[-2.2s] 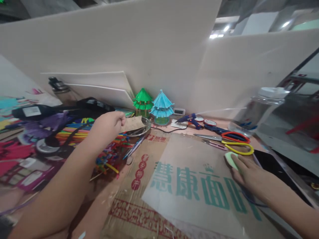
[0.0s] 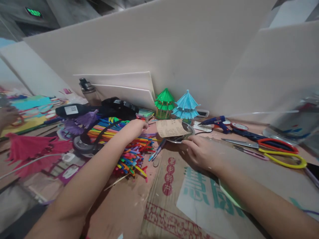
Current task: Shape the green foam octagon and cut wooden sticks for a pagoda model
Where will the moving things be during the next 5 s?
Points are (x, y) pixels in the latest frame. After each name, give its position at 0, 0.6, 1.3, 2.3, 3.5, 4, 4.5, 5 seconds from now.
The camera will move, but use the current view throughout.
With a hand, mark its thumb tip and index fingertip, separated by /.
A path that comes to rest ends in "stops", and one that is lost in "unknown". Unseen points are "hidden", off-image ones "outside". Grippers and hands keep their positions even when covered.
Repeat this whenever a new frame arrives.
bunch of wooden chopsticks: hidden hidden hidden (203, 132) (207, 134) (208, 134) (209, 134) (210, 137)
right hand: (188, 147)/(182, 143) (190, 147)/(184, 144) (189, 147)/(183, 144) (197, 139)/(190, 144) (200, 138)/(192, 144) (201, 139)/(191, 145) (201, 139)/(192, 145) (201, 142)/(192, 148)

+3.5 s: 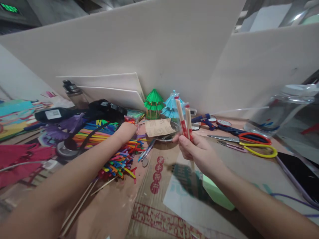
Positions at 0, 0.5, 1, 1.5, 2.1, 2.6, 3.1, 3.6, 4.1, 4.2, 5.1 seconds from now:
bunch of wooden chopsticks: (186, 131) (187, 132) (188, 131) (187, 134) (189, 134) (190, 134) (180, 141) (185, 146) (195, 143) (196, 142) (298, 190)
left hand: (138, 135)/(137, 130) (137, 136)/(136, 130) (135, 132)/(136, 132) (137, 134)/(137, 129) (139, 135)/(139, 131) (139, 132)/(138, 133) (174, 117)/(171, 120) (135, 133)/(135, 134) (137, 132)/(136, 133) (137, 131)/(137, 132) (300, 154)/(280, 152)
right hand: (179, 136)/(175, 142) (179, 137)/(173, 143) (180, 136)/(174, 143) (178, 140)/(173, 146) (179, 141)/(174, 147) (180, 141)/(174, 146) (176, 142)/(168, 146) (175, 144)/(172, 144) (184, 134)/(182, 132) (185, 135)/(182, 134) (293, 194)/(249, 172)

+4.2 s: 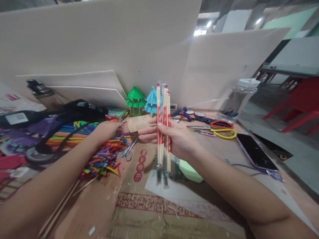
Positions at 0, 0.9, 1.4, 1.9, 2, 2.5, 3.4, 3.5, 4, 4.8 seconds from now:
light green foam octagon: (191, 171) (191, 171) (201, 175) (173, 147) (167, 141) stops
bunch of wooden chopsticks: (163, 129) (230, 153) (233, 148) (205, 136) (205, 136) (197, 137) (199, 135) (197, 134) (206, 128) (197, 138)
translucent plastic sheet: (199, 171) (199, 171) (199, 171) (199, 171) (199, 171) (202, 174) (206, 179) (200, 176) stops
left hand: (120, 129)/(120, 130) (227, 127)/(219, 128) (201, 190)/(202, 159) (176, 146)/(177, 141) (190, 153)/(188, 139) (223, 206)/(223, 191) (181, 195)/(186, 176) outside/(191, 217) (216, 201)/(208, 198) (208, 130)/(203, 138)
right hand: (154, 124)/(152, 123) (225, 156)/(205, 148) (223, 131)/(219, 134) (210, 139)/(205, 136) (212, 141)/(206, 135) (199, 138)/(193, 133) (201, 138)/(196, 134) (201, 138)/(196, 134) (204, 130)/(200, 129) (203, 136)/(195, 137)

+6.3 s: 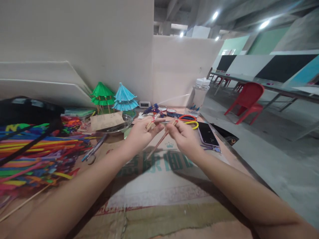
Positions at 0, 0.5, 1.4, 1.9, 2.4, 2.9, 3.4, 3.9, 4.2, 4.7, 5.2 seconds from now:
bunch of wooden chopsticks: (159, 131) (156, 131) (161, 134) (181, 120) (199, 123) (194, 128) (190, 128) (201, 126) (191, 134) (186, 132) (201, 123)
red and clear chopstick packets: hidden hidden hidden (162, 134) (132, 122) (145, 135) (149, 137) (173, 122) (172, 125) (169, 128) (158, 144)
left hand: (165, 124)/(165, 121) (166, 124)/(168, 121) (165, 128)/(161, 138) (167, 135)/(167, 142) (148, 112)/(148, 121) (166, 126)/(163, 134) (167, 121)/(163, 134) (165, 130)/(164, 138) (169, 130)/(167, 140) (179, 138)/(168, 144) (166, 139)/(165, 144)
right hand: (166, 125)/(168, 133) (163, 131)/(164, 138) (160, 135)/(159, 140) (191, 103)/(185, 114) (211, 90)/(206, 94) (190, 104)/(181, 108) (175, 115)/(168, 113) (208, 94)/(196, 100) (193, 106)/(182, 113) (168, 122)/(166, 131) (227, 84)/(207, 102)

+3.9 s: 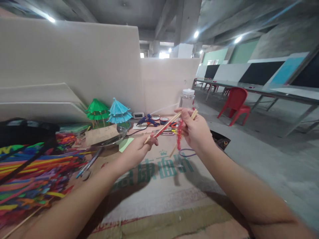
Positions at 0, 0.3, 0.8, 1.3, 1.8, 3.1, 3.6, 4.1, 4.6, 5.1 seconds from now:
bunch of wooden chopsticks: (182, 132) (175, 140) (171, 138) (184, 130) (194, 130) (168, 151) (168, 148) (171, 144) (177, 143) (170, 146)
red and clear chopstick packets: (160, 131) (160, 134) (158, 136) (150, 152) (134, 148) (146, 149) (142, 154) (143, 150) (147, 149) (148, 149)
left hand: (155, 138)/(156, 146) (158, 139)/(158, 148) (166, 145)/(159, 151) (157, 146)/(156, 151) (147, 133)/(141, 141) (162, 144)/(155, 148) (161, 144)/(160, 147) (161, 144)/(162, 147) (158, 135)/(157, 147) (157, 137)/(157, 149)
right hand: (183, 107)/(177, 111) (172, 117)/(167, 123) (155, 132)/(155, 140) (196, 98)/(187, 111) (188, 104)/(185, 105) (151, 134)/(157, 140) (167, 117)/(161, 119) (168, 118)/(164, 117) (167, 116)/(161, 119) (153, 136)/(162, 139)

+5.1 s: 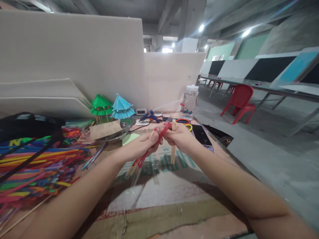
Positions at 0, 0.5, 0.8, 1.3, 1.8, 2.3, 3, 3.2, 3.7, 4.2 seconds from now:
bunch of wooden chopsticks: (173, 141) (184, 131) (176, 137) (171, 145) (195, 115) (190, 132) (177, 137) (177, 140) (175, 139) (175, 138)
red and clear chopstick packets: (151, 144) (151, 138) (154, 140) (150, 140) (133, 133) (135, 128) (151, 140) (167, 139) (161, 145) (158, 149)
left hand: (160, 132)/(160, 144) (160, 131)/(158, 141) (164, 133)/(161, 143) (163, 132)/(158, 143) (145, 122)/(141, 129) (141, 115)/(143, 126) (160, 129)/(160, 139) (153, 122)/(159, 125) (161, 129)/(165, 125) (170, 140)/(173, 147)
right hand: (157, 131)/(165, 134) (186, 103)/(177, 108) (177, 111)/(172, 119) (167, 123)/(160, 129) (215, 88)/(204, 101) (189, 98)/(186, 108) (165, 122)/(165, 130) (170, 114)/(168, 123) (161, 124)/(161, 129) (159, 127)/(159, 129)

